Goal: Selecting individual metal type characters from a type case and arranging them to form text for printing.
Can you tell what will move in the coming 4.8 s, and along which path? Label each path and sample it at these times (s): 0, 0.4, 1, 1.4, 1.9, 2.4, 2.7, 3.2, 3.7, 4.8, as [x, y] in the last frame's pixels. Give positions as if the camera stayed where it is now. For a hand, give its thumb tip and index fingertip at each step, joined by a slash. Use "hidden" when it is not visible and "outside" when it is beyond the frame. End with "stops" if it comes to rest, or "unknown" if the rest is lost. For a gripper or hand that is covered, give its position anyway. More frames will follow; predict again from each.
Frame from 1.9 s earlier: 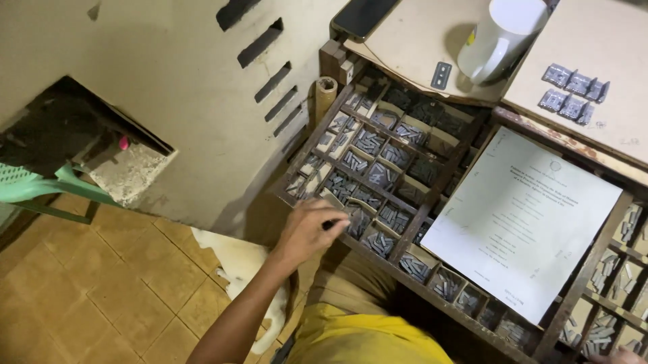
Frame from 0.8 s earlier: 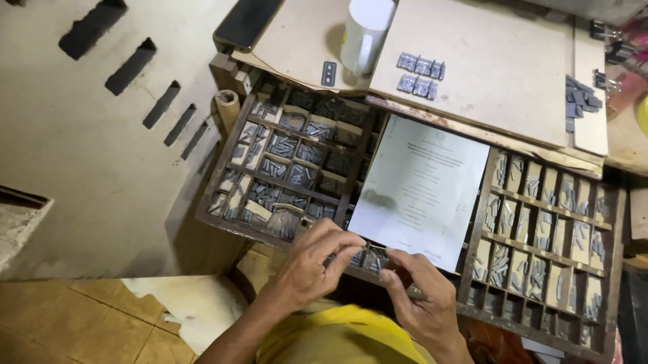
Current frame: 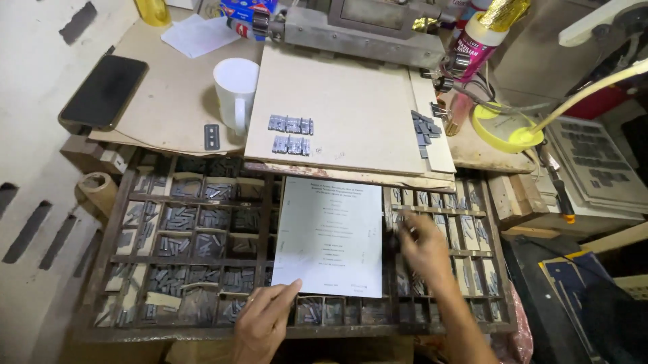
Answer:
bunch of metal type pieces: hidden hidden hidden [316, 299] [333, 305] [352, 317] hidden hidden hidden hidden
left hand: [289, 303]/[297, 281] [283, 297]/[292, 285] [290, 301]/[294, 288] [308, 310]/[311, 296] [329, 321]/[331, 305] [344, 324]/[351, 309] [328, 315]/[339, 305] [331, 313]/[335, 302] [330, 313]/[334, 301] [332, 313]/[333, 295]
right hand: [401, 234]/[395, 216] [409, 207]/[397, 192] [402, 242]/[398, 240] [391, 293]/[388, 282] [383, 305]/[376, 303] [360, 319]/[346, 319] [423, 282]/[417, 280] [432, 276]/[429, 272] stops

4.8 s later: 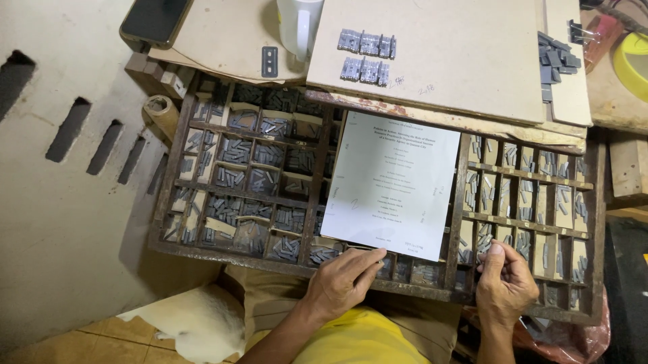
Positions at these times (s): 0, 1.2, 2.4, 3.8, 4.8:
bunch of metal type pieces: hidden [371, 254] [373, 255] [443, 264] hidden
left hand: [379, 268]/[383, 251] [372, 261]/[368, 234] [372, 263]/[372, 240] [428, 274]/[442, 260] [385, 272]/[393, 264]
right hand: [498, 248]/[495, 242] [497, 248]/[495, 241] [548, 219]/[539, 212] [454, 276]/[452, 247] [445, 238]/[441, 232]

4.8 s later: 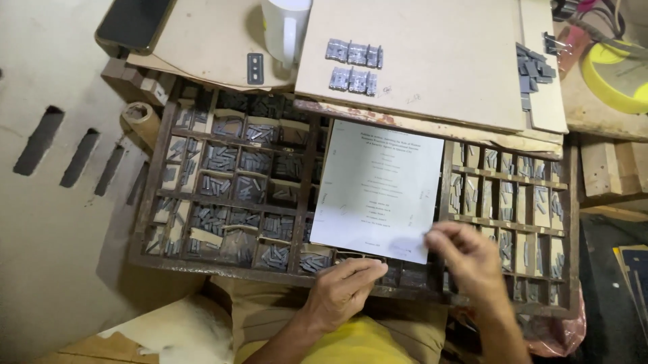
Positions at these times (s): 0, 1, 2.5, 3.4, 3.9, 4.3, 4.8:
bunch of metal type pieces: hidden hidden [423, 289] [400, 268] [405, 211] [410, 155] [417, 65]
left hand: [376, 274]/[385, 266] [386, 287]/[397, 274] [409, 300]/[425, 287] [397, 281]/[399, 254] [399, 280]/[389, 271] unknown
right hand: [433, 238]/[429, 232] [547, 213]/[545, 202] [424, 298]/[429, 269] [414, 272]/[408, 266] unknown

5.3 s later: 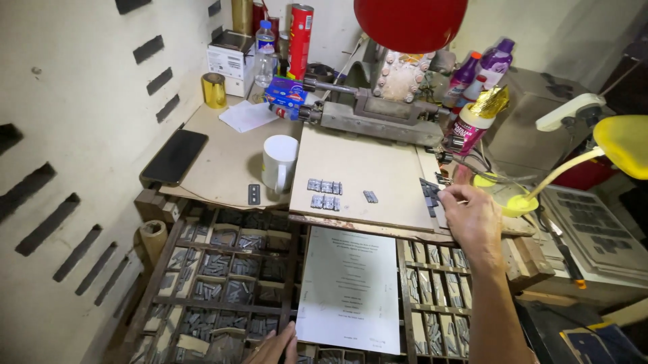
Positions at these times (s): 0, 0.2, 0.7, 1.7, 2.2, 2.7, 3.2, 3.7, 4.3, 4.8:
flat dark metal spacer: hidden [440, 187] [379, 196] stops
left hand: [296, 341]/[296, 321] [296, 341]/[295, 322] [298, 343]/[297, 324] [298, 345]/[298, 326] [298, 347]/[299, 327] [299, 346]/[299, 328] [301, 343]/[299, 342] [308, 347]/[306, 346] stops
right hand: [442, 195]/[444, 193] [442, 193]/[444, 183] [381, 198]/[379, 195] [371, 207]/[365, 192] [379, 206]/[369, 185] [377, 202]/[372, 184] [431, 320]/[427, 323] [429, 346]/[428, 349] [427, 347]/[428, 354] [433, 344]/[433, 353]

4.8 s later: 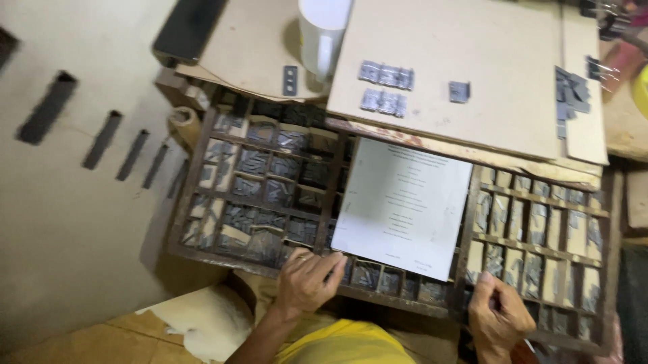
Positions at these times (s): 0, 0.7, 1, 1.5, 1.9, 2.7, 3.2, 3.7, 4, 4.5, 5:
printed white paper sheet: [404, 207] [404, 207] [411, 202] [412, 198] [426, 189] [401, 208] stops
bunch of metal type pieces: hidden hidden hidden hidden [423, 237] [414, 315] [493, 301] [427, 281] [397, 271] [395, 270] [428, 286]
left hand: [342, 258]/[342, 257] [337, 263]/[360, 242] [342, 243]/[360, 233] [338, 212]/[355, 206] [353, 194]/[369, 187] [326, 247]/[348, 237] [384, 277]/[391, 255] [407, 295]/[427, 281] [379, 282]/[394, 269] [385, 280]/[396, 267] [422, 293]/[429, 277]
right hand: [489, 274]/[487, 282] [481, 268]/[480, 277] [475, 270]/[473, 277] [490, 265]/[491, 241] [433, 250]/[424, 231] [415, 325]/[414, 322] [503, 315]/[503, 300] [468, 285]/[466, 271] [502, 217]/[508, 199] [500, 241]/[496, 231] [434, 292]/[424, 279]

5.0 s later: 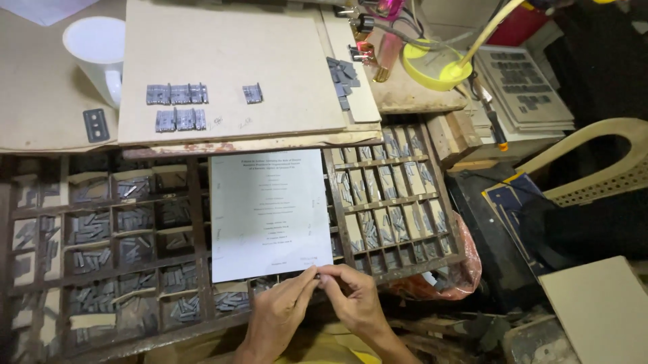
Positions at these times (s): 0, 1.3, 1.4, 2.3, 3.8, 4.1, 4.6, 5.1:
bunch of metal type pieces: [317, 275] [325, 277] [324, 275] [306, 280] [306, 278] [308, 278] [309, 277] [313, 258]
left hand: [315, 284]/[314, 266] [317, 291]/[321, 277] [318, 291]/[321, 278] [307, 288]/[300, 264] [306, 288]/[307, 277] [307, 286]/[310, 276] [308, 286]/[310, 275] [314, 270]/[313, 254]
right hand: [323, 277]/[312, 270] [329, 287]/[322, 278] [329, 289]/[324, 269] [434, 234]/[430, 226] [413, 216]/[409, 203] [357, 167]/[348, 149] [345, 160]/[342, 153] [373, 226]/[369, 216]

